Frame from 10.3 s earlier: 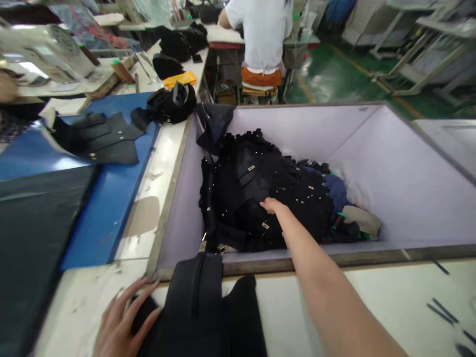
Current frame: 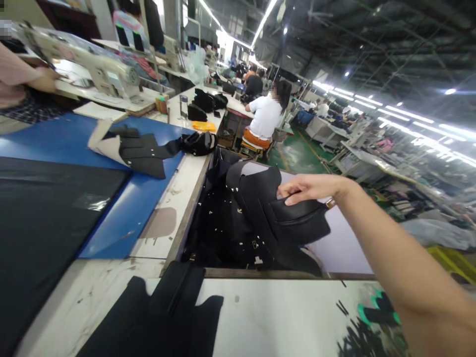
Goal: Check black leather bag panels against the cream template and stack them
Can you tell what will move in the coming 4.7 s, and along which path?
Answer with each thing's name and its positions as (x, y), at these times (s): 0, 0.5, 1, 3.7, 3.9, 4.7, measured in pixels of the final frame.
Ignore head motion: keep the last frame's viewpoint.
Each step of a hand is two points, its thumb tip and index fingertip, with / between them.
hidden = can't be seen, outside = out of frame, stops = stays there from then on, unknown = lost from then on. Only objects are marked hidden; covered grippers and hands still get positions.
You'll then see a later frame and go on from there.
black leather panel with buckle straps: hidden hidden outside (225, 305) stops
black leather panel with buckle straps: (268, 223) outside outside stops
right hand: (288, 205)/(291, 205) (260, 304)/(252, 282) (247, 353)/outside (291, 330)/(280, 324) (284, 322)/(277, 324) outside

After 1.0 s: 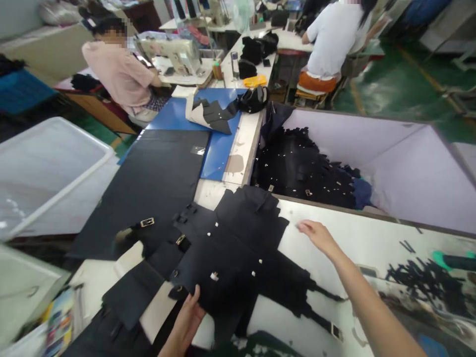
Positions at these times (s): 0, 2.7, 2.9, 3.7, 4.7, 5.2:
black leather panel with buckle straps: (216, 260) (285, 210) stops
right hand: (301, 225)/(299, 231) (341, 239)/(331, 232) (334, 228)/(327, 228) (246, 228)/(245, 232) (270, 311)/(262, 306) (259, 326)/(250, 317)

